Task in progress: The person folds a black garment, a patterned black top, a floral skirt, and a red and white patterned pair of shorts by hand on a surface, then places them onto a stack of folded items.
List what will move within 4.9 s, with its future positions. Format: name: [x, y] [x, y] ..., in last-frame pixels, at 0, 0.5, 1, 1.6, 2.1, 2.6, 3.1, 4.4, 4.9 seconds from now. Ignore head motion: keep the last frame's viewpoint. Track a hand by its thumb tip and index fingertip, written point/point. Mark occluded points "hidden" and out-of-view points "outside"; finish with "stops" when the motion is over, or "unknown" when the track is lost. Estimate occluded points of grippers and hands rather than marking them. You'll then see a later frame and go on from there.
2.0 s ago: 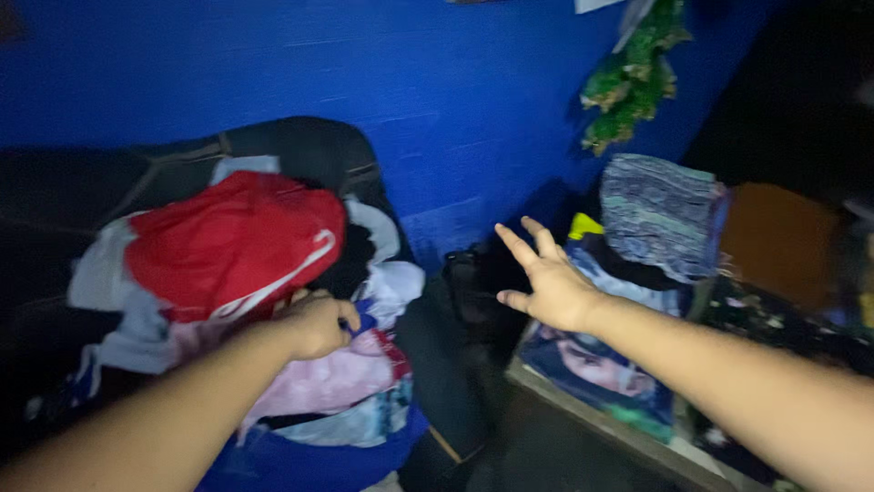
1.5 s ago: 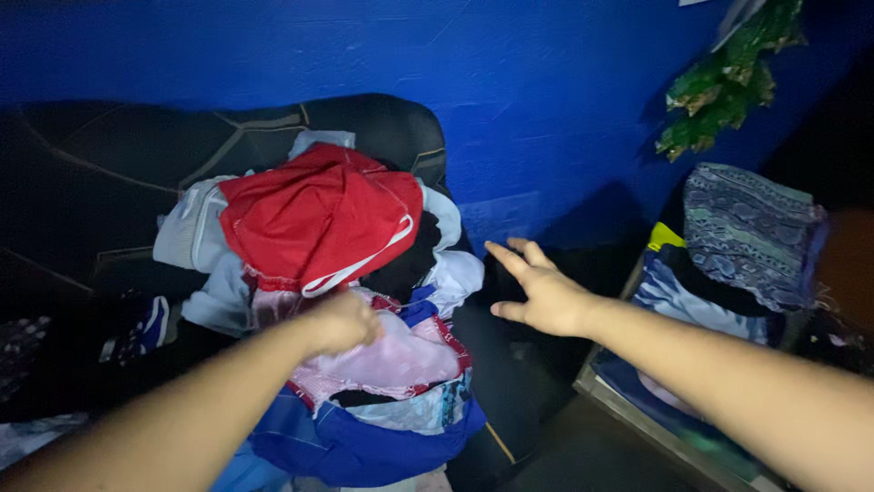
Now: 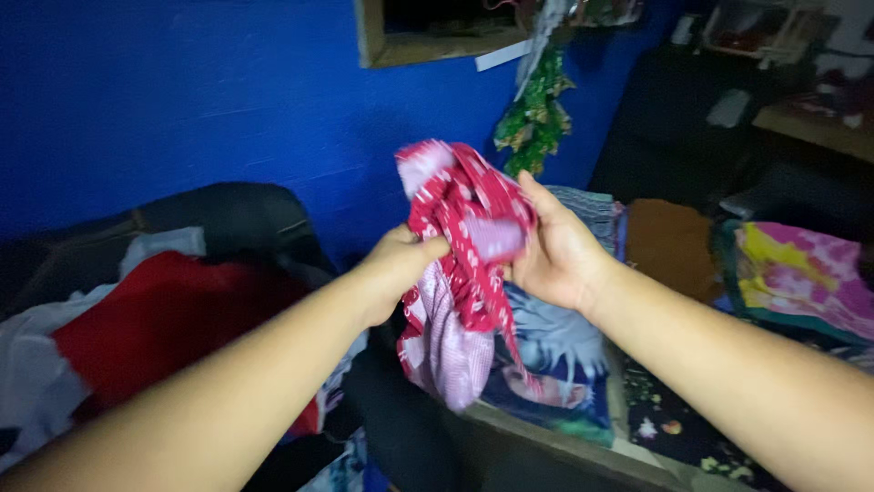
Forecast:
red shorts with white letter pattern: [460, 267] [578, 262] [680, 260] [707, 257] [691, 274] [655, 283] [636, 291] [681, 280] [682, 274]
left hand: [452, 244]/[456, 232] [578, 204]/[573, 207] [651, 208]/[673, 171] [664, 210]/[659, 194] [607, 249]/[580, 221] [601, 190]/[619, 198] [632, 251]/[621, 231] [673, 206]/[677, 205] [655, 201]/[667, 208]
right hand: [522, 183]/[479, 202] [604, 227]/[592, 186] [727, 181]/[704, 197] [791, 190]/[777, 176] [796, 184]/[767, 173] [712, 200]/[694, 178] [695, 214]/[683, 211] [703, 223]/[687, 214] [702, 263]/[672, 243]

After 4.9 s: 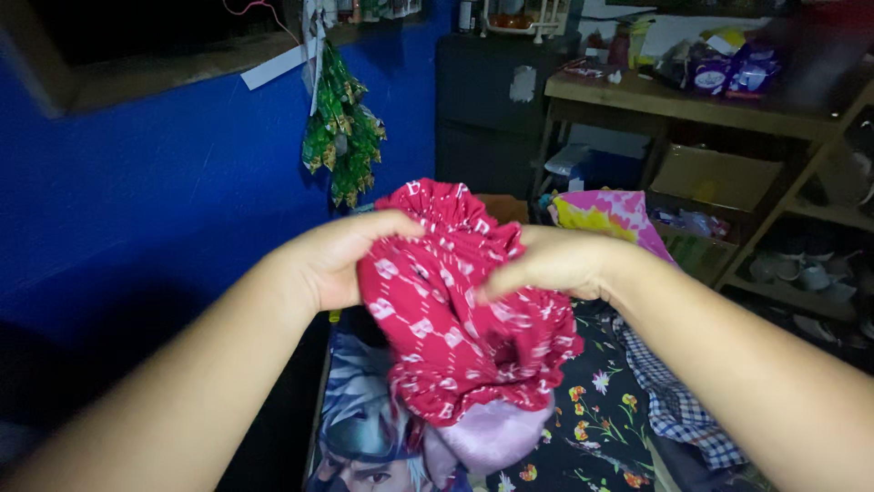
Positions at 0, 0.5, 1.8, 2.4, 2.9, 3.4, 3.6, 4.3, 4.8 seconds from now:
red shorts with white letter pattern: [467, 314] [470, 313] [443, 289] [476, 298] [459, 292] [459, 296] [452, 306] [432, 333] [393, 314]
left hand: [420, 235]/[441, 235] [415, 212]/[427, 223] [344, 195]/[374, 198] [459, 273]/[462, 264] [487, 287]/[500, 290] [446, 246]/[478, 249] [405, 254]/[425, 237] [464, 290]/[439, 243] [343, 232]/[338, 212]
right hand: [484, 294]/[458, 271] [495, 188]/[469, 205] [549, 227]/[523, 229] [497, 207]/[479, 210] [480, 179]/[441, 185] [484, 172]/[446, 196] [504, 192]/[471, 207] [453, 225]/[432, 214] [450, 297]/[428, 247]

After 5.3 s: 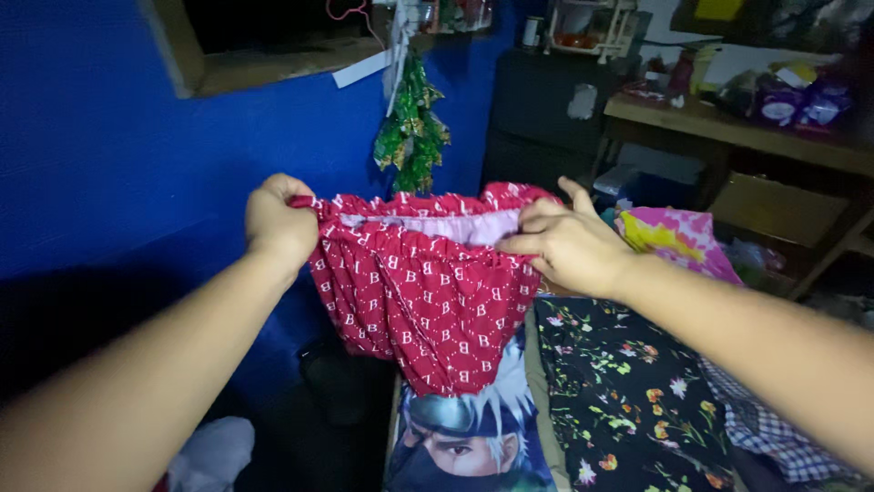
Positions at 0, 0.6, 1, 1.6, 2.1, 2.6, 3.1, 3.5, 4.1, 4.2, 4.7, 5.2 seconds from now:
red shorts with white letter pattern: [423, 287] [382, 302] [362, 295] [375, 298] [396, 301] [376, 329] [375, 319] [378, 332] [409, 307] [421, 303] [392, 331] [460, 291]
left hand: [306, 214]/[314, 203] [287, 259]/[311, 255] [241, 230]/[289, 208] [273, 276]/[258, 226] [263, 225]/[273, 228] [260, 191]/[271, 173] [388, 195]/[395, 196] [386, 213]/[393, 211] [350, 206]/[363, 196] [350, 199]/[362, 183] [377, 180]/[373, 156] [472, 304]/[445, 252]
right hand: [538, 265]/[506, 252] [484, 224]/[461, 204] [485, 208]/[456, 201] [493, 180]/[496, 162] [517, 195]/[526, 176] [523, 173]/[517, 151] [428, 214]/[392, 181] [418, 264]/[410, 220] [430, 247]/[432, 214] [428, 245]/[425, 175] [449, 246]/[406, 233] [490, 187]/[482, 182]

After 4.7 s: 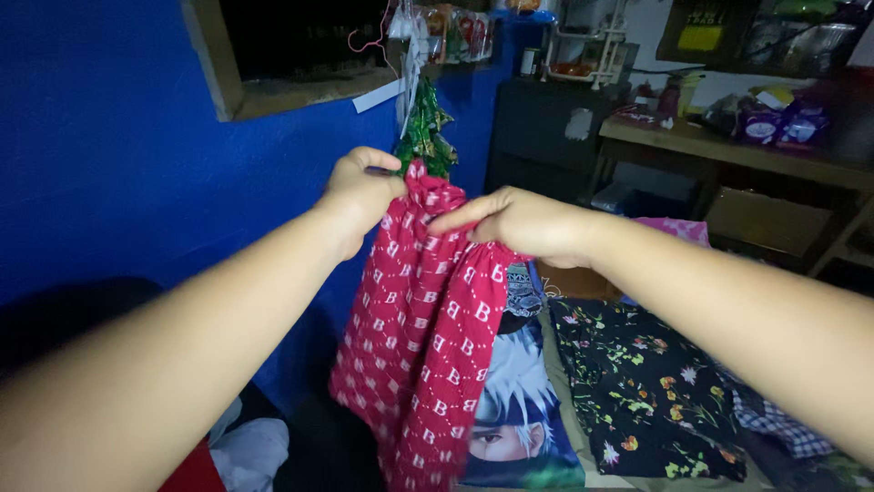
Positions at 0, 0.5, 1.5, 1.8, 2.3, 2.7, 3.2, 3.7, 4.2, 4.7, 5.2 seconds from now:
red shorts with white letter pattern: [423, 321] [481, 286] [540, 247] [563, 233] [595, 230] [575, 234] [549, 244] [541, 266] [650, 260] [681, 368] [668, 373]
left hand: [406, 189]/[402, 168] [493, 298]/[464, 253] [479, 247]/[469, 246] [502, 220]/[508, 240] [539, 229]/[549, 218] [497, 250]/[502, 226] [490, 227]/[481, 213] [466, 277]/[459, 254] [572, 263]/[582, 252] [604, 354]/[603, 349] [581, 341]/[573, 323]
right hand: [475, 242]/[435, 233] [506, 192]/[498, 188] [623, 138]/[613, 139] [655, 109]/[643, 112] [705, 129]/[691, 130] [681, 149]/[671, 149] [654, 153]/[643, 154] [649, 199]/[640, 184] [759, 241]/[728, 200] [791, 323]/[759, 297] [792, 330]/[749, 312]

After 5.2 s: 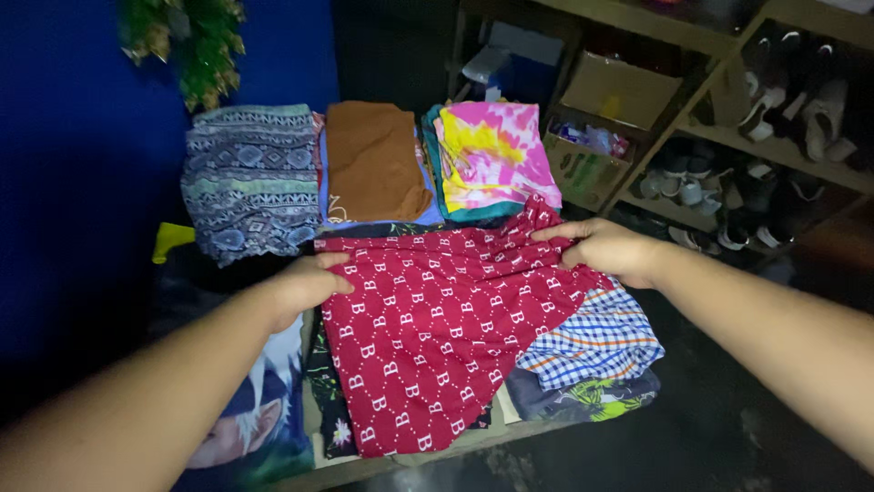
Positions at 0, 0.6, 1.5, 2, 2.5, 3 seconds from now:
red shorts with white letter pattern: [437, 321] [430, 316] [417, 323] [398, 324] stops
left hand: [350, 290]/[354, 262] [363, 297]/[357, 242] [378, 333]/[379, 296] [349, 325]/[350, 284] [342, 354]/[340, 273] [356, 370]/[345, 279]
right hand: [561, 264]/[529, 241] [547, 275]/[532, 239] [473, 307]/[458, 286] [463, 327]/[448, 279] [466, 335]/[450, 268] [453, 363]/[422, 294]

